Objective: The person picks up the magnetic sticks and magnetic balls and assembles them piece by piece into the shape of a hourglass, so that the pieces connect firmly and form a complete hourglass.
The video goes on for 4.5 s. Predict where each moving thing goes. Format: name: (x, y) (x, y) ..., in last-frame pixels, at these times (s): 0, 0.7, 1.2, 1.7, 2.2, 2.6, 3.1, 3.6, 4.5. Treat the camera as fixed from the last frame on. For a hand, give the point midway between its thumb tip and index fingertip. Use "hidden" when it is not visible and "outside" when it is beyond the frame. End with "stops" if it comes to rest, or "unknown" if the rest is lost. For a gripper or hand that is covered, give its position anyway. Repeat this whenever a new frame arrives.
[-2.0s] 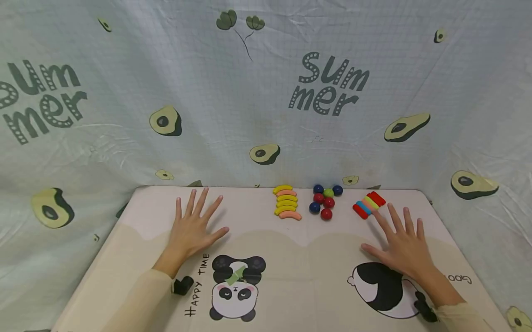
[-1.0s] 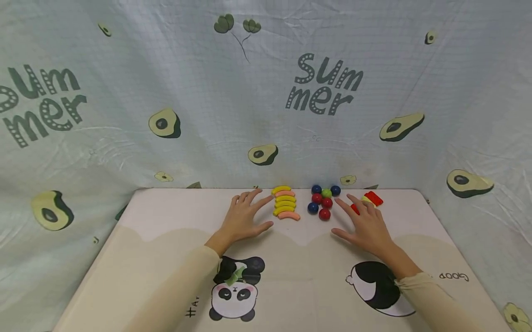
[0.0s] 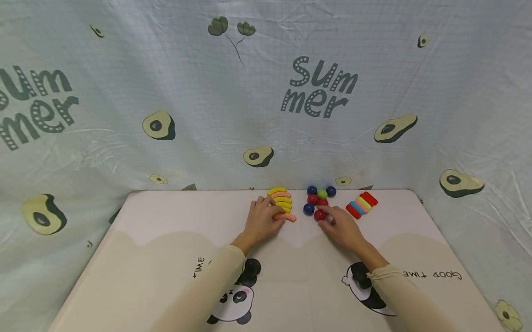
pink curved magnetic stick: (286, 216) (286, 222) (285, 225) (279, 228) (272, 232) (271, 237) (272, 240) stops
red magnetic ball: (320, 215) (323, 217) (324, 219) (322, 223) (311, 232) (297, 237) (289, 237) stops
left hand: (282, 216) (283, 221) (283, 225) (280, 227) (271, 232) (269, 237) (271, 240) stops
right hand: (315, 216) (318, 217) (319, 220) (318, 225) (307, 233) (293, 237) (285, 238) stops

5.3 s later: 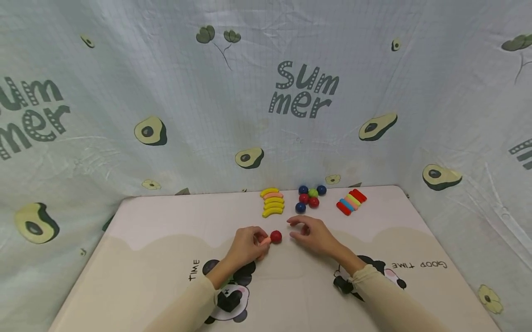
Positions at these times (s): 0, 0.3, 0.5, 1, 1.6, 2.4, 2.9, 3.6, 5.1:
pink curved magnetic stick: (264, 243) (260, 243) (256, 245) (253, 245) (253, 246) (254, 245) (257, 243) stops
red magnetic ball: (276, 237) (271, 237) (267, 238) (264, 239) (264, 239) (265, 239) (268, 236) stops
yellow curved magnetic stick: (273, 210) (273, 210) (273, 210) (273, 211) (273, 213) (289, 221) (297, 227) (290, 232) (285, 234)
left hand: (265, 241) (260, 243) (257, 244) (254, 245) (254, 245) (254, 243) (257, 241) stops
right hand: (286, 228) (280, 220) (273, 216) (268, 213) (269, 215) (286, 222) (294, 229) (287, 234) (281, 235)

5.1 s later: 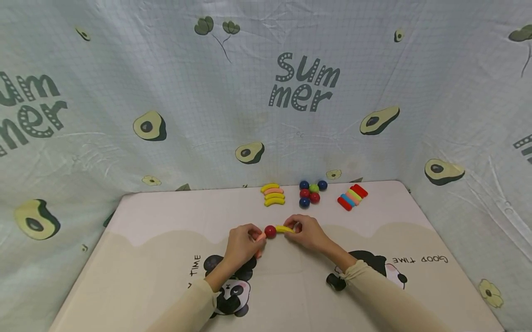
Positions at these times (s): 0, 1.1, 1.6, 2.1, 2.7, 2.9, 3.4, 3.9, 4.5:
pink curved magnetic stick: (260, 240) (260, 240) (260, 241) (260, 242) (259, 242) (259, 242) (260, 242) (260, 251) (265, 257)
left hand: (260, 237) (260, 237) (260, 238) (260, 238) (259, 239) (259, 239) (259, 239) (267, 229) (265, 235)
right hand: (281, 230) (281, 231) (287, 227) (294, 215) (302, 203) (302, 202) (300, 204) stops

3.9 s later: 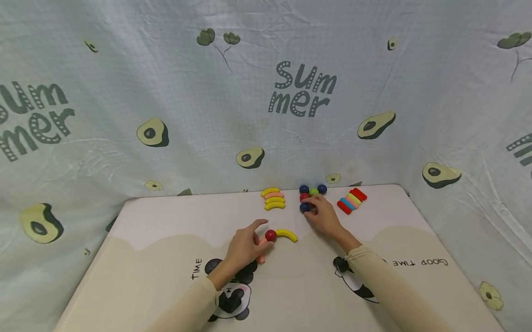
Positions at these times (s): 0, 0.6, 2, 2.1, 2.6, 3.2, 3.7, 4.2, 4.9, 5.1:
pink curved magnetic stick: (261, 254) (266, 260) (267, 266) (267, 266) (269, 269) (268, 268) (275, 268) stops
red magnetic ball: (271, 235) (266, 238) (263, 251) stops
yellow curved magnetic stick: (288, 233) (280, 228) (271, 233) stops
blue magnetic ball: (304, 207) (306, 209) (310, 220) (310, 221) (310, 222) (311, 223) (302, 225) (289, 228) (281, 229) (280, 228)
right hand: (300, 208) (301, 210) (306, 221) (306, 221) (306, 223) (307, 224) (297, 226) (284, 229) (277, 229) (276, 229)

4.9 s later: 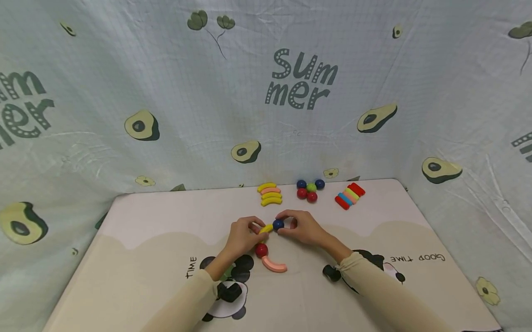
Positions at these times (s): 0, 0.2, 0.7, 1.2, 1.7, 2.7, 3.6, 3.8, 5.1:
yellow curved magnetic stick: (272, 200) (272, 200) (272, 200) (272, 200) (272, 200) (274, 205) (282, 209) (287, 211) (292, 225)
right hand: (274, 225) (273, 225) (273, 225) (273, 225) (275, 212) (268, 205) (275, 211) (279, 213) (286, 227)

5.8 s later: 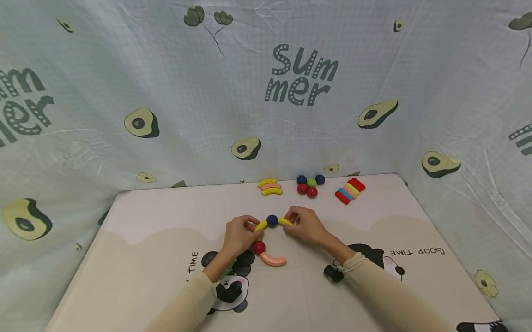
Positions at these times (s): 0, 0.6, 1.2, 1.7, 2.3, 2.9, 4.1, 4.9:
right hand: (281, 224) (281, 225) (281, 226) (281, 226) (285, 222) (289, 216) (307, 191) (310, 197)

